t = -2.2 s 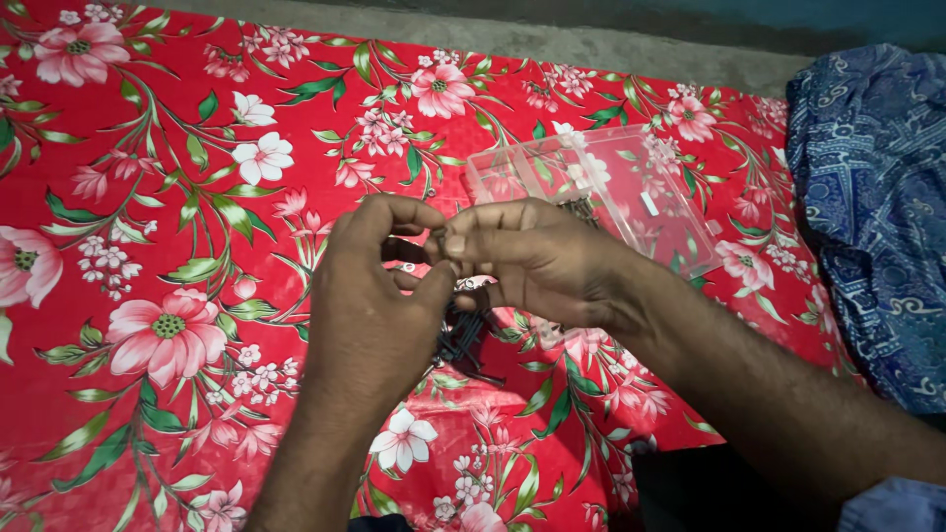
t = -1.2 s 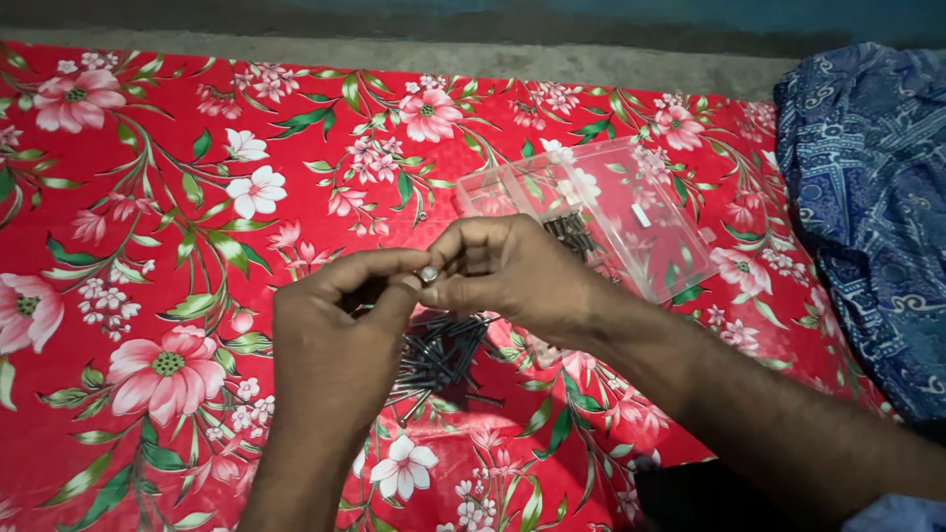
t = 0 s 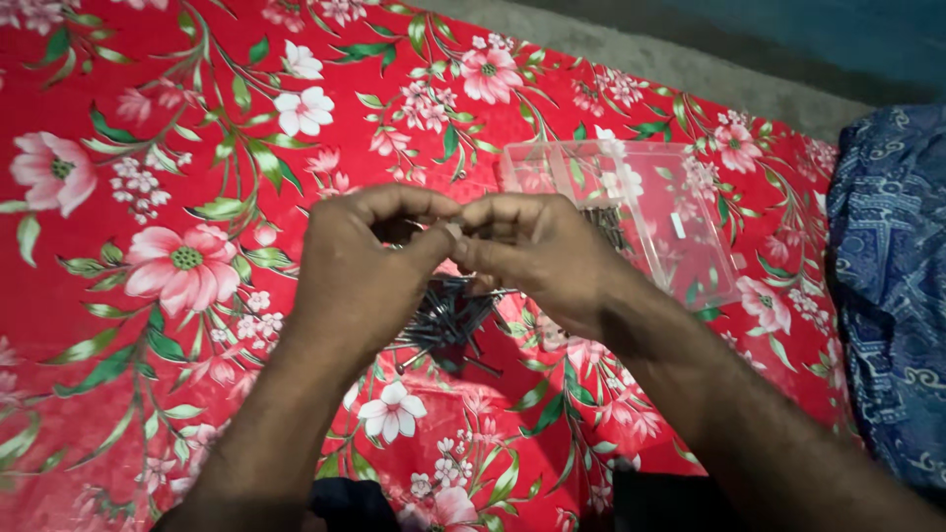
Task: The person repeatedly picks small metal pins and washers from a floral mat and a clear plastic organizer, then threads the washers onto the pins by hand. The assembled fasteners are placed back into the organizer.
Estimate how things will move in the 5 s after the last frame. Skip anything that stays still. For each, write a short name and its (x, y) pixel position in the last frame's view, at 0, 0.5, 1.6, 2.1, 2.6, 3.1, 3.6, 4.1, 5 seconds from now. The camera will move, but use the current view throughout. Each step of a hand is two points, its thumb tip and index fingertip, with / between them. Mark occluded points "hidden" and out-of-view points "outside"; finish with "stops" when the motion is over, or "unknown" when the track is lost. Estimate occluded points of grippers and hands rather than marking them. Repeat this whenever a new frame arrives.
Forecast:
small dark metal bolt: (452, 231) (452, 236) (457, 233) (453, 232) (449, 233) (455, 235) (483, 234) (626, 227) hidden
left hand: (448, 233)/(452, 217) (439, 247)/(443, 227) (450, 237)/(446, 213) (437, 240)/(444, 220) (429, 234)/(442, 225) (440, 229)/(446, 229) (443, 229)/(449, 239) (425, 231)/(435, 236) (410, 218)/(421, 223)
right hand: (461, 249)/(451, 241) (451, 257)/(446, 248) (466, 251)/(470, 229) (464, 245)/(475, 226) (465, 243)/(466, 222) (463, 243)/(468, 232) (489, 251)/(490, 228) (637, 235)/(640, 226) (624, 255)/(627, 240)

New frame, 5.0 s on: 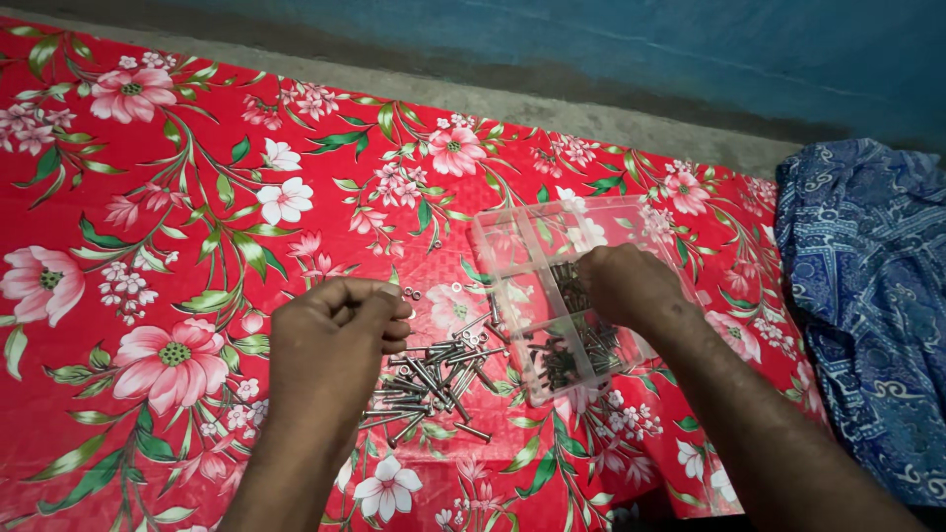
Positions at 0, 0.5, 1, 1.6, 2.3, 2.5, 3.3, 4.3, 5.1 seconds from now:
small dark metal bolt: hidden hidden hidden hidden hidden hidden hidden (461, 326) (432, 311)
pile of silver bolts and washers: (427, 378) (427, 378) (427, 378) (420, 354) (405, 359) (403, 366) (409, 367) (477, 353) (477, 353)
left hand: (386, 297)/(398, 299) (267, 259)/(280, 254) (357, 355)/(368, 324) (400, 377)/(398, 304) (381, 353)/(378, 284) (380, 376)/(388, 312) (331, 291)/(308, 270) (357, 312)/(361, 302) (421, 321)/(425, 317)
right hand: (596, 302)/(598, 288) (573, 258)/(565, 264) (442, 441)/(440, 428) (483, 369)/(466, 343) (453, 393)/(417, 347) (465, 387)/(429, 336) (420, 323)/(373, 294) (468, 336)/(465, 326) (438, 318)/(447, 319)

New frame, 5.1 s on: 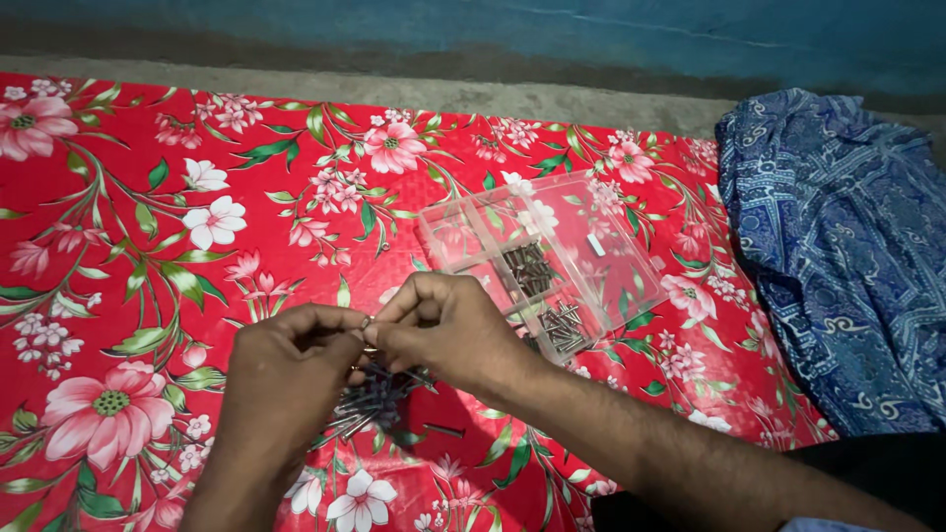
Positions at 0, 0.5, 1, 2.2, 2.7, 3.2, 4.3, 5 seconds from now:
small dark metal bolt: (370, 322) (369, 303) (394, 277) (406, 268) (403, 288) (398, 293) (392, 286) (386, 280)
left hand: (360, 335)/(365, 329) (353, 314)/(358, 300) (402, 322)/(387, 264) (395, 313)/(392, 274) (392, 304)/(391, 295) (400, 307)/(391, 300) (385, 305)/(380, 290) (378, 302)/(370, 271)
right hand: (375, 330)/(386, 329) (381, 307)/(369, 274) (404, 285)/(392, 224) (416, 279)/(401, 232) (405, 304)/(403, 278) (410, 305)/(403, 286) (409, 291)/(394, 274) (403, 274)/(409, 284)

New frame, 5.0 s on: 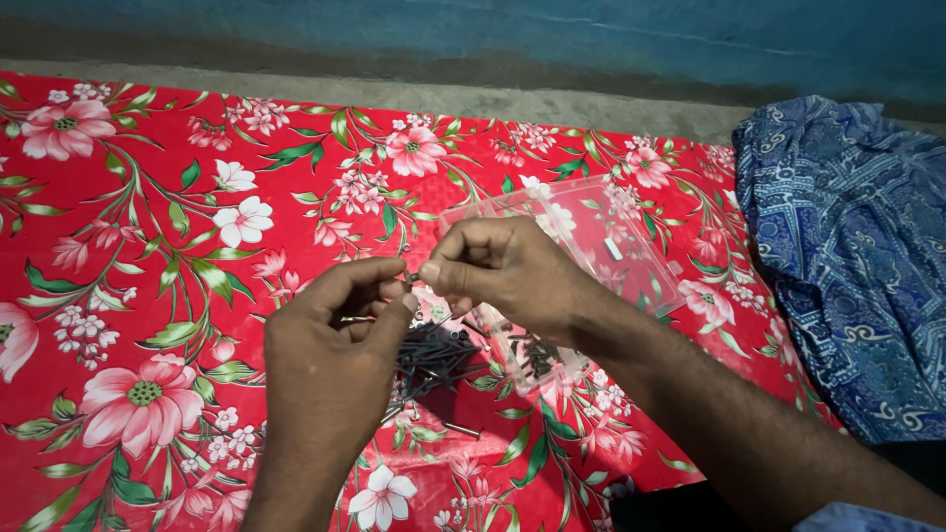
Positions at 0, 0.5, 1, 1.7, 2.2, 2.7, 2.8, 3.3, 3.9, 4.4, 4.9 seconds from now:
left hand: (405, 299)/(397, 269) (403, 300)/(403, 281) (405, 301)/(414, 286) (410, 294)/(394, 261) (408, 295)/(386, 254) (406, 295)/(386, 253) (405, 294)/(384, 258) (410, 289)/(398, 268) (394, 299)/(393, 270) (423, 319)/(414, 262) (425, 318)/(413, 267)
right hand: (429, 272)/(434, 282) (430, 283)/(430, 290) (427, 297)/(412, 284) (427, 314)/(417, 293) (424, 312)/(417, 295) (420, 308)/(412, 288) (421, 305)/(414, 290) (429, 301)/(420, 284) (427, 299)/(420, 286) (437, 292)/(425, 282) (445, 292)/(432, 278)

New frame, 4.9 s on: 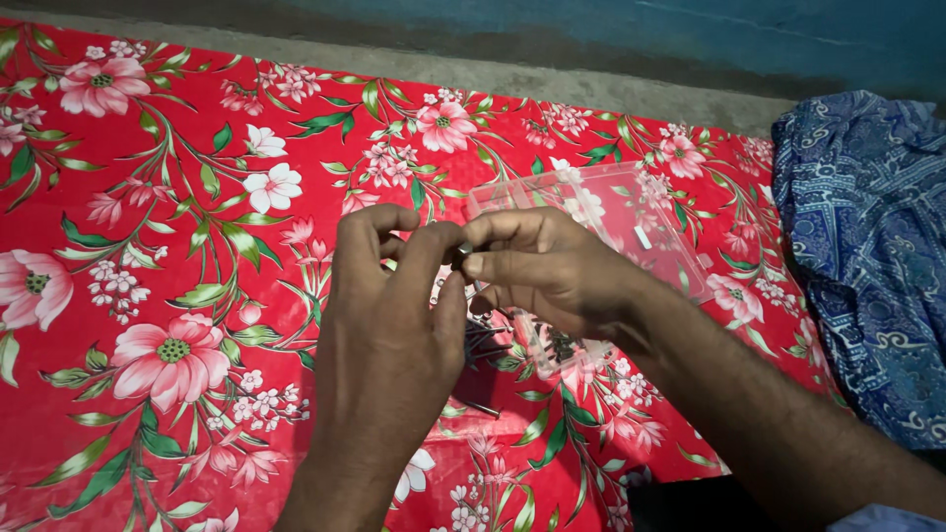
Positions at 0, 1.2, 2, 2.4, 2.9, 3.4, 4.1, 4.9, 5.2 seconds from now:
small dark metal bolt: (464, 251) (460, 247) (464, 249) (464, 248) (461, 247) (460, 244) (471, 253) (534, 189) hidden
left hand: (459, 286)/(452, 233) (469, 286)/(446, 237) (462, 285)/(440, 238) (450, 276)/(431, 229) (448, 275)/(433, 236) (435, 272)/(430, 228) (456, 250)/(438, 234) (403, 248)/(414, 256) (399, 245)/(410, 256)
right hand: (477, 263)/(464, 248) (473, 257)/(467, 256) (467, 263)/(456, 258) (465, 262)/(442, 254) (460, 265)/(442, 254) (462, 265)/(451, 248) (462, 274)/(478, 259) (546, 196)/(542, 187) (592, 206)/(589, 209)

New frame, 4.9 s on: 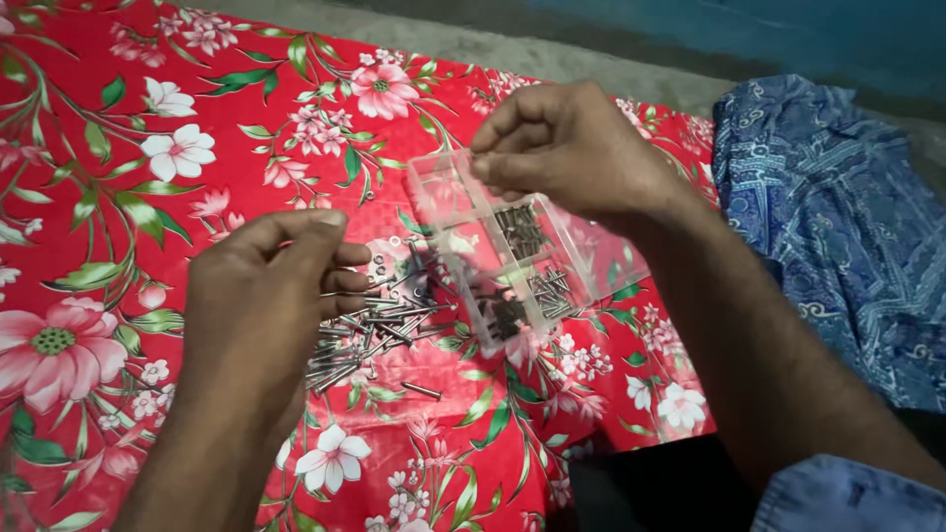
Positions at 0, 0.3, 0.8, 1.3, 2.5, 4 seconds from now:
pile of silver bolts and washers: (370, 325) (370, 325) (370, 325) (370, 325) (370, 325) (348, 307)
left hand: (329, 220)/(343, 230) (323, 217)/(339, 229) (327, 218)/(342, 229) (291, 210)/(308, 215) (121, 175)/(151, 182) (264, 283)/(247, 262)
right hand: (485, 165)/(482, 155) (538, 178)/(536, 182) (561, 216)/(560, 220) (554, 202)/(557, 211) (445, 249)/(428, 244) (419, 302)/(399, 265)

